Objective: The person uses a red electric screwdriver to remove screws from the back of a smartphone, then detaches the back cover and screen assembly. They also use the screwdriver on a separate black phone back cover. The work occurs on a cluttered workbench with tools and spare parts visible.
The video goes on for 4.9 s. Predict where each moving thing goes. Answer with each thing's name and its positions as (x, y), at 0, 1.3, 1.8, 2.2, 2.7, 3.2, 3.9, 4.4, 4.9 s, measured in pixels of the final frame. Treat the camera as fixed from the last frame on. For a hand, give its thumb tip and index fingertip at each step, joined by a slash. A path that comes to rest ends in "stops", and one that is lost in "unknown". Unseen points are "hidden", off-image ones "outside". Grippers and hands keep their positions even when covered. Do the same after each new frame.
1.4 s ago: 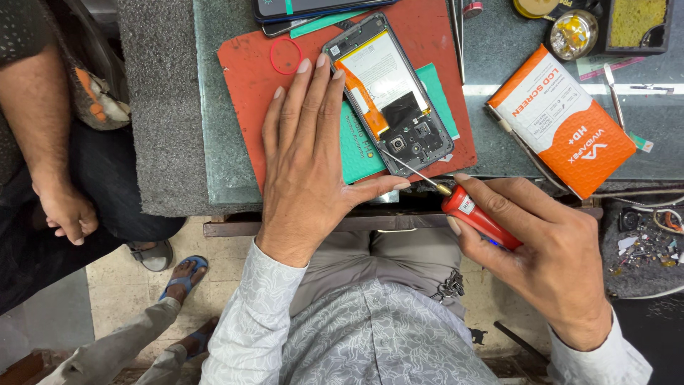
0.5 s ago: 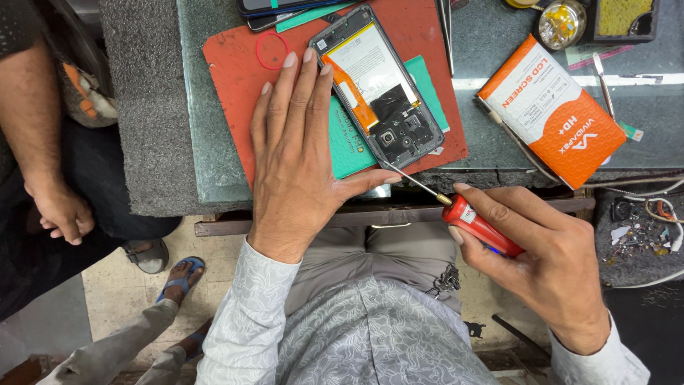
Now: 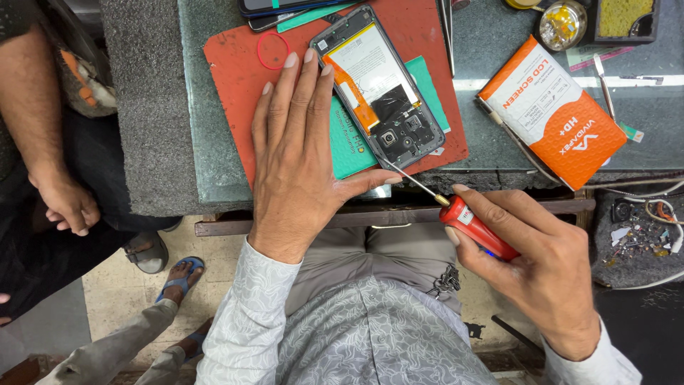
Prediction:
red electric screwdriver: (471, 226) (445, 237) (430, 246) (369, 277) (412, 278) (518, 213) (497, 220) (493, 228) (528, 218)
right hand: (455, 235)/(463, 187) (428, 237)/(436, 199) (423, 253)/(425, 214) (362, 292)/(354, 251) (413, 292)/(400, 251) (487, 212)/(513, 173) (471, 223)/(495, 186) (473, 229)/(491, 194) (498, 214)/(527, 189)

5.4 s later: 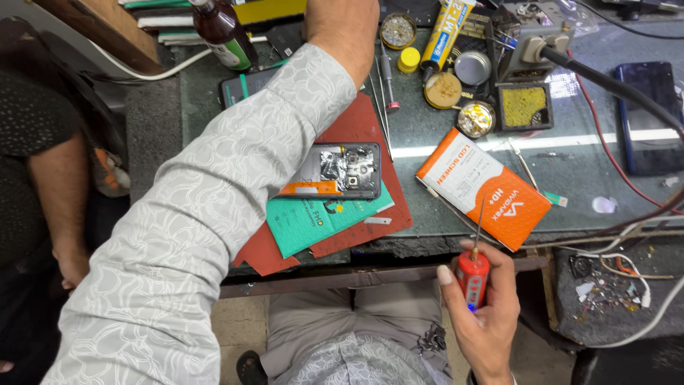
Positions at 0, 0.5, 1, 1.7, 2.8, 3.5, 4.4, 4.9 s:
red electric screwdriver: (472, 278) (483, 176) (468, 185) stops
opened smartphone with exposed battery: (324, 171) (324, 171) (324, 171) (320, 173) (318, 168) (314, 166) (324, 186) (324, 182)
right hand: (445, 271)/(471, 245) (474, 189)/(479, 143) (443, 135)/(464, 99) (415, 185)/(415, 160) (373, 199)/(380, 189) (434, 180)/(431, 165) (364, 178)/(363, 165) (353, 173)/(345, 161)

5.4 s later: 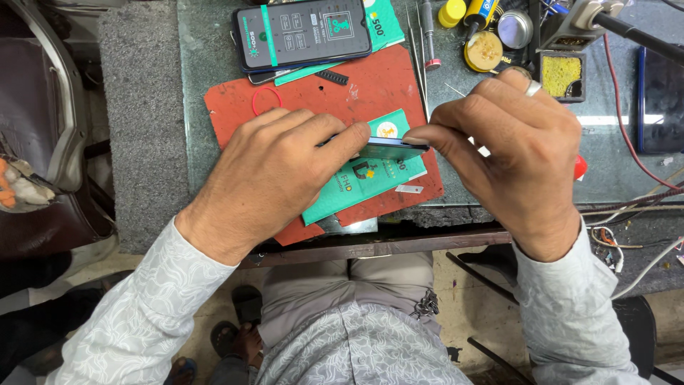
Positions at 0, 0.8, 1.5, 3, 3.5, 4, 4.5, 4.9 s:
red electric screwdriver: (577, 166) (577, 166) (577, 166) (545, 142) (622, 156) (625, 232) (548, 225) (502, 250)
opened smartphone with exposed battery: (372, 144) (372, 143) (369, 152) (350, 157) stops
black phone back cover: hidden hidden hidden hidden hidden hidden (434, 263) (352, 255)
left hand: (341, 163)/(359, 130) (349, 161)/(356, 131) (349, 167)/(359, 148) outside unknown
right hand: (409, 132)/(444, 123) (405, 169)/(400, 116) (432, 169)/(421, 158) (521, 155)/(545, 118) (580, 161)/(624, 145) (619, 224)/(634, 188) (487, 238)/(505, 182) (504, 242)/(489, 204)

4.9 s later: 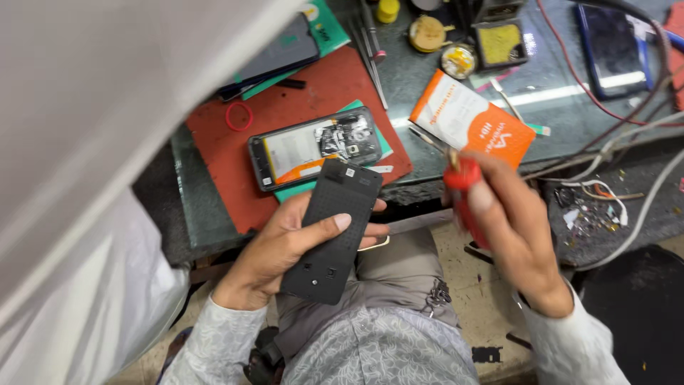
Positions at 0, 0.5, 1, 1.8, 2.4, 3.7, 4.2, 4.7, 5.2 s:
red electric screwdriver: (467, 195) (437, 244) (429, 257) (417, 268) (399, 296) (385, 286) (376, 290) (377, 286) (378, 285)
black phone back cover: (332, 230) (297, 242) (301, 239) (303, 232) (289, 202) (226, 174) stops
left hand: (351, 221)/(371, 189) (313, 231)/(338, 186) (319, 217)/(344, 194) (318, 205)/(334, 167) (291, 177)/(302, 131) (206, 155)/(179, 110) (206, 156)/(175, 114) stops
right hand: (472, 190)/(454, 160) (429, 252)/(421, 207) (421, 265)/(408, 220) (414, 279)/(395, 235) (396, 305)/(375, 261) (376, 292)/(371, 245) (369, 297)/(361, 251) (369, 291)/(361, 246) (371, 290)/(365, 244)

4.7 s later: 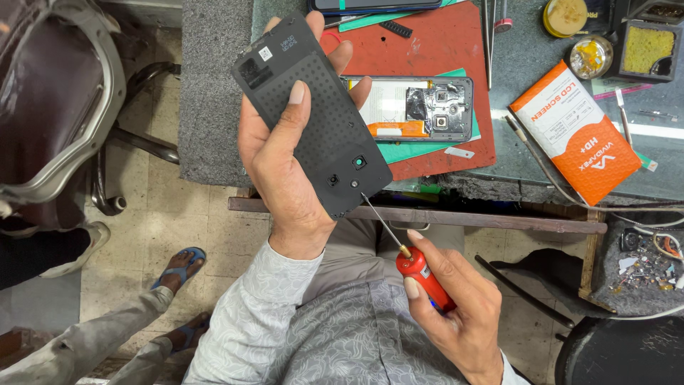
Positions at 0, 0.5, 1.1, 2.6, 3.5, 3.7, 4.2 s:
red electric screwdriver: (421, 276) (423, 275) (416, 281) (409, 276) (405, 277) stops
black phone back cover: (312, 117) (312, 116) (315, 113) (300, 112) (283, 106) (283, 105) (304, 116)
left hand: (301, 93)/(281, 36) (301, 91)/(279, 35) (304, 90)/(281, 31) (297, 95)/(267, 32) (269, 88)/(234, 30) (269, 88)/(235, 31) (289, 96)/(245, 31)
right hand: (409, 277)/(416, 231) (411, 277)/(421, 231) (403, 285)/(409, 237) (395, 280)/(404, 231) (391, 281)/(398, 233) stops

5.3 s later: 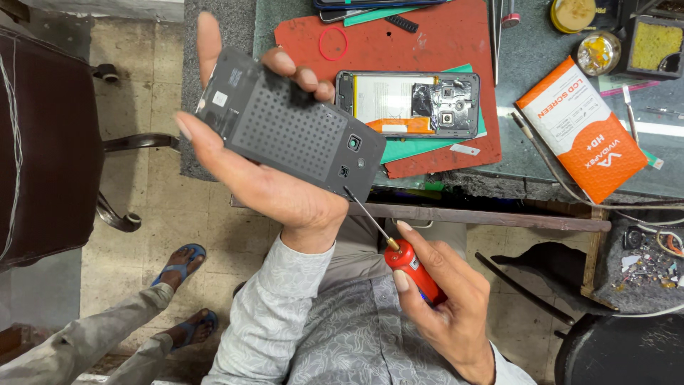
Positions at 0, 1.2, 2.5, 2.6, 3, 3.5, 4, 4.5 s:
red electric screwdriver: (410, 268) (406, 272) (478, 220) (468, 226) (459, 224) (455, 226) (435, 238) (431, 238)
black phone back cover: (290, 125) (304, 128) (409, 190) (412, 190) (404, 188) (412, 184) (408, 191) (405, 186)
left hand: (171, 124)/(218, 43) (179, 127)/(238, 50) (321, 154)/(426, 99) (321, 150)/(430, 101) (320, 142)/(426, 90) (334, 136)/(429, 80) (333, 140)/(425, 91) (332, 133)/(427, 94)
right hand: (397, 272)/(404, 225) (392, 275)/(399, 228) (458, 222)/(478, 178) (452, 225)/(471, 181) (441, 224)/(459, 179) (437, 227)/(454, 181) (419, 238)/(438, 193) (417, 239)/(436, 191)

